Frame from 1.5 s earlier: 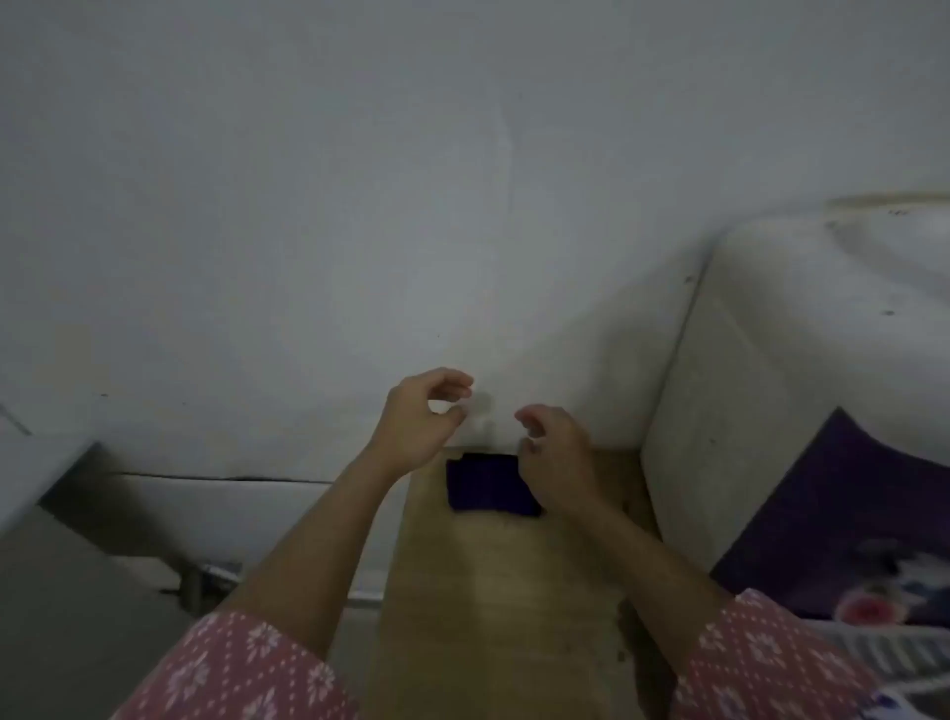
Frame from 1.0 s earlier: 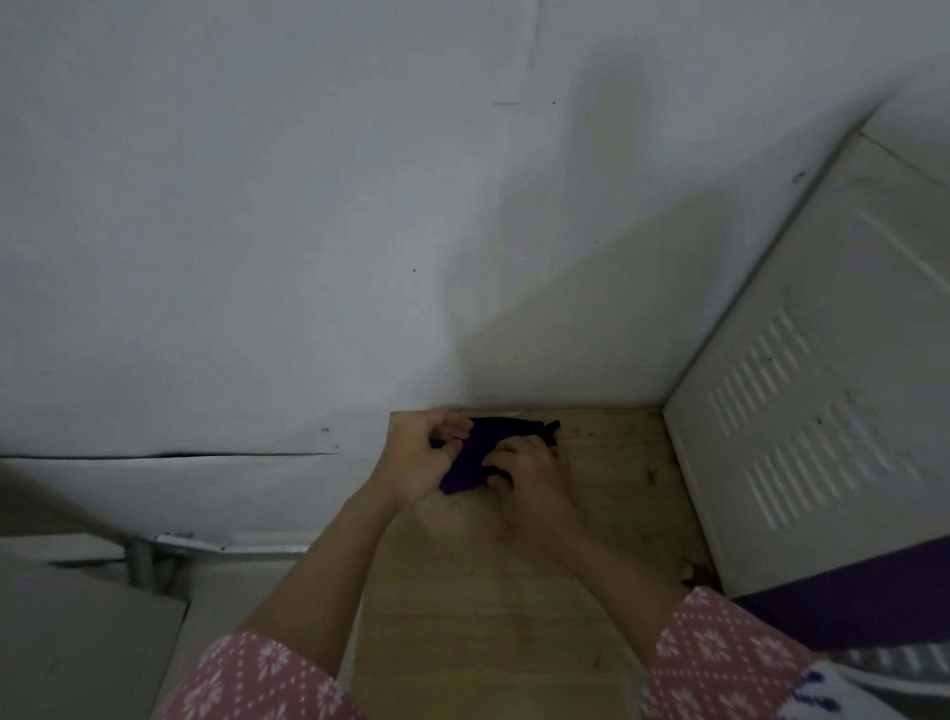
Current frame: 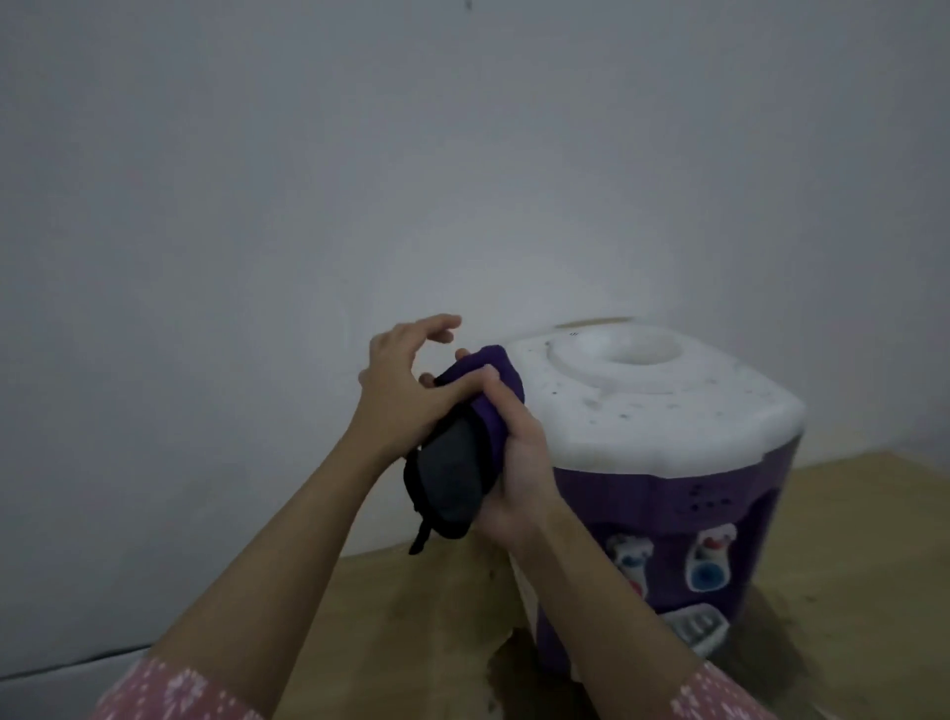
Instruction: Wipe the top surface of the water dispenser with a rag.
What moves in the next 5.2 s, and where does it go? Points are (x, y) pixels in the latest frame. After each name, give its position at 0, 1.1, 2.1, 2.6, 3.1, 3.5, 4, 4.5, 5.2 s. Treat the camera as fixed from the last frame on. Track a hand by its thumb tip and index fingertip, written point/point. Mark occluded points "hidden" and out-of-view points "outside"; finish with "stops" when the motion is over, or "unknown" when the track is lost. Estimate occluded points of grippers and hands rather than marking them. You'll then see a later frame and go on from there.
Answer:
purple and black rag: (463, 442) (768, 396) (760, 398) (810, 396) (811, 387) (799, 395) (798, 394) (789, 388) (720, 402)
left hand: (491, 364)/(470, 317) (719, 452)/(661, 356) (717, 461)/(653, 345) (587, 376)/(566, 360) (586, 383)/(560, 367) (579, 384)/(558, 369) (580, 387)/(554, 371) (566, 385)/(552, 375) (581, 372)/(560, 378)
right hand: (481, 369)/(438, 373) (719, 407)/(686, 389) (708, 397)/(686, 389) (759, 383)/(746, 377) (760, 372)/(747, 369) (740, 338)/(721, 357) (739, 344)/(720, 353) (733, 359)/(715, 364) (670, 391)/(648, 389)

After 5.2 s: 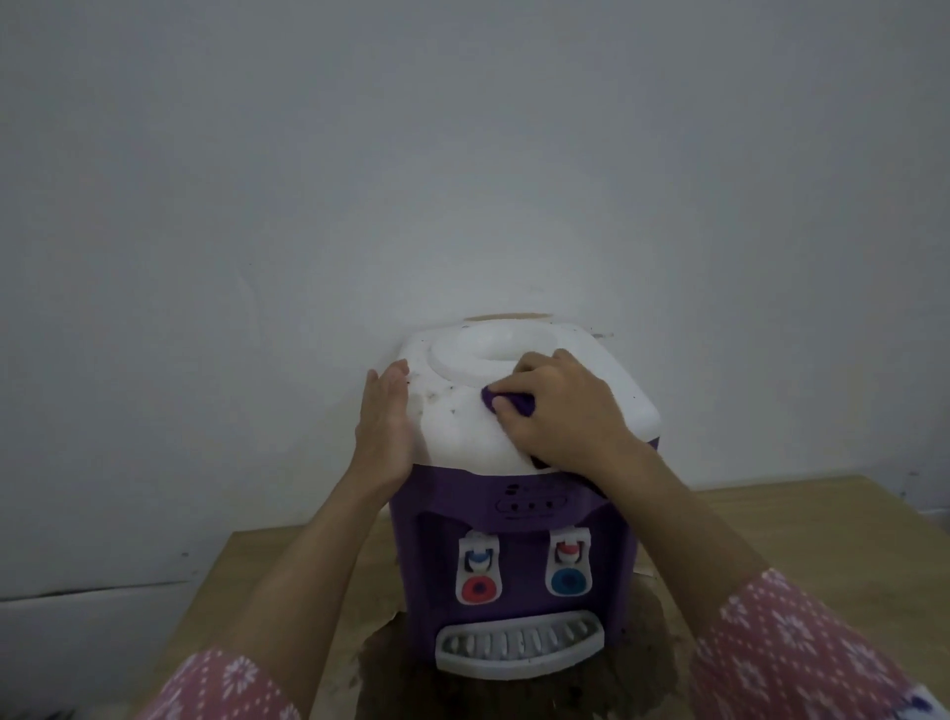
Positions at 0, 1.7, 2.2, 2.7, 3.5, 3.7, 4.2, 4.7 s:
purple and black rag: (517, 402) (475, 391) (466, 396) (535, 436) (466, 431) (454, 431) (521, 418) (497, 385)
left hand: (408, 363)/(422, 369) (373, 365)/(379, 347) (329, 397)/(367, 359) (383, 400)/(439, 396) (362, 376)/(408, 372) (373, 378)/(419, 380) (366, 374)/(403, 361) (378, 383)/(421, 374)
right hand: (495, 389)/(485, 385) (410, 378)/(413, 386) (439, 399)/(425, 394) (507, 456)/(495, 437) (453, 455)/(431, 428) (443, 460)/(422, 435) (494, 414)/(492, 399) (450, 389)/(451, 382)

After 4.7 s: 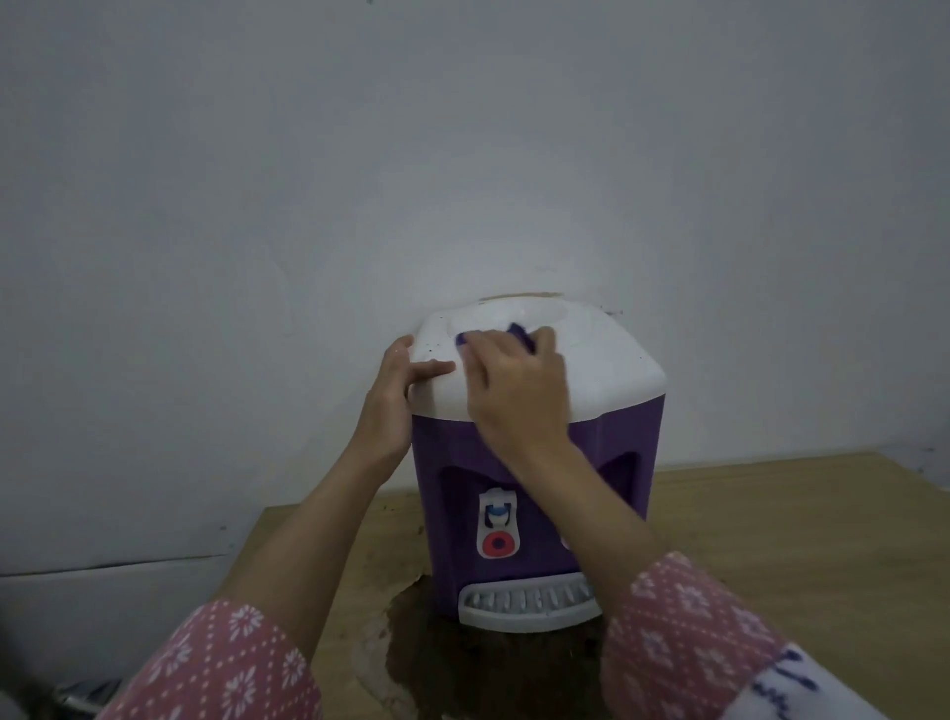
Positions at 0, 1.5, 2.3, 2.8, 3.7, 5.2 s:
purple and black rag: (512, 341) (592, 356) (572, 347) (374, 370) (444, 374) (416, 374)
left hand: (405, 342)/(443, 336) (532, 348)/(516, 311) (433, 351)/(437, 326) (333, 350)/(343, 329) (453, 361)/(471, 337) (430, 336)/(450, 316)
right hand: (469, 344)/(470, 341) (571, 353)/(563, 342) (559, 336)/(557, 344) (364, 349)/(373, 362) (509, 330)/(490, 316) (513, 327)/(488, 316)

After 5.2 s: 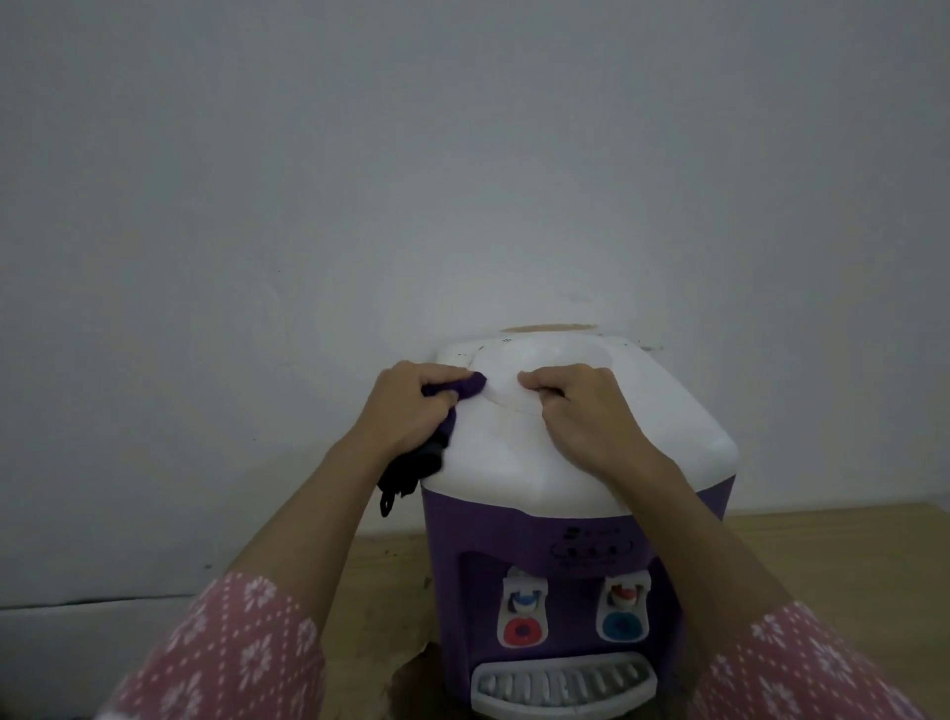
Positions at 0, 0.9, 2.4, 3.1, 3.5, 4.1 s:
purple and black rag: (432, 432) (424, 391) (413, 396) (396, 404) (452, 362) (466, 360)
left hand: (449, 387)/(474, 362) (445, 362)/(467, 337) (442, 361)/(469, 351) (434, 368)/(463, 362) (455, 326)/(467, 302) (471, 336)/(505, 326)
right hand: (552, 383)/(520, 365) (517, 338)/(503, 338) (534, 337)/(505, 337) (533, 338)/(505, 337) (533, 339)/(506, 336) (533, 341)/(526, 322)

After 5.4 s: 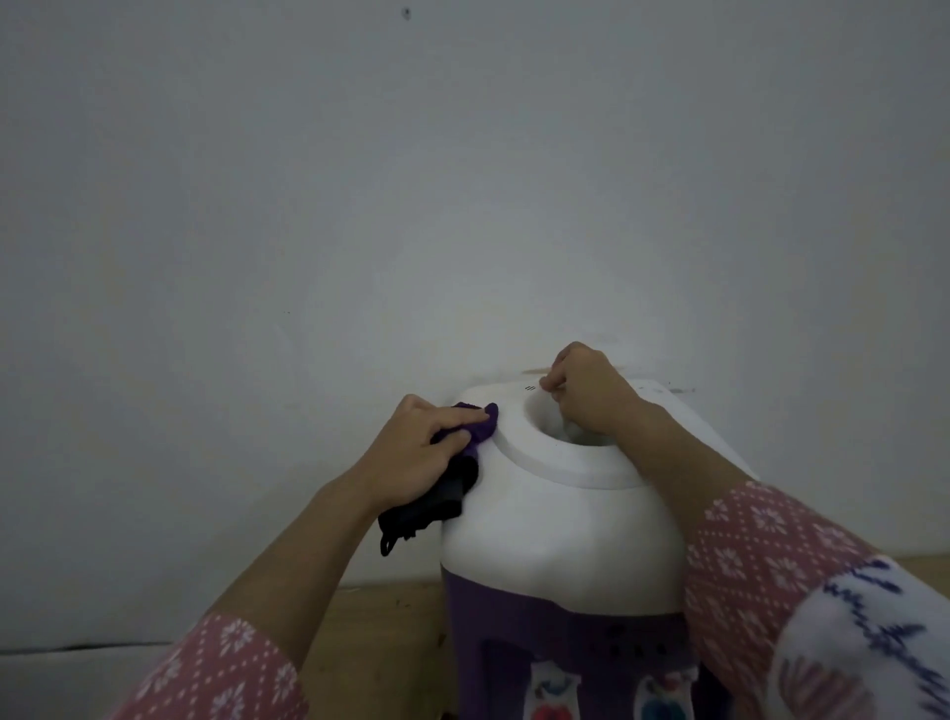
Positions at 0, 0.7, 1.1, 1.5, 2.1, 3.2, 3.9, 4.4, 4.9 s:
purple and black rag: (448, 471) (503, 544) (565, 514) (705, 589) (816, 474) (628, 461) (706, 426) (705, 455) (709, 446)
left hand: (461, 422)/(489, 404) (505, 461)/(536, 454) (551, 443)/(555, 458) (683, 493)/(675, 512) (741, 440)/(802, 414) (563, 420)/(557, 379) (550, 397)/(568, 387) (564, 392)/(597, 398) (594, 360)/(594, 394)
right hand: (572, 390)/(563, 393) (657, 419)/(627, 395) (754, 451)/(694, 394) (791, 479)/(723, 410) (807, 434)/(787, 374) (638, 484)/(576, 470) (735, 434)/(674, 428) (738, 478)/(677, 479) (740, 466)/(698, 474)

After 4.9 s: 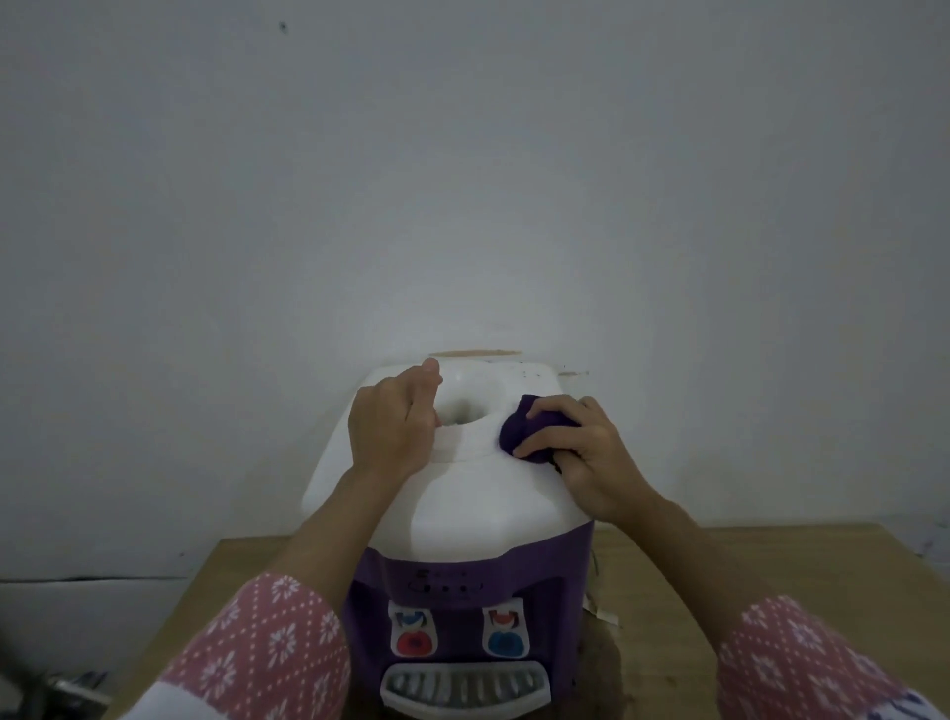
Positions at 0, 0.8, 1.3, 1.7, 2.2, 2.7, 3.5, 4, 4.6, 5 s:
purple and black rag: (536, 429) (451, 344) (469, 358) (459, 350) (472, 358) (559, 357) (564, 393) (588, 444) (531, 442) (549, 396)
left hand: (420, 358)/(443, 383) (374, 308)/(405, 320) (384, 319)/(396, 315) (375, 317)/(400, 327) (370, 321)/(390, 313) (420, 323)/(444, 313) (453, 370)/(475, 355) (460, 406)/(486, 394) (449, 431)/(470, 399) (442, 396)/(468, 390)
right hand: (562, 447)/(521, 453) (461, 331)/(426, 332) (482, 347)/(451, 353) (468, 340)/(434, 343) (488, 350)/(449, 354) (551, 339)/(528, 329) (564, 383)/(535, 366) (582, 424)/(553, 395) (526, 434)/(516, 445) (542, 373)/(514, 368)

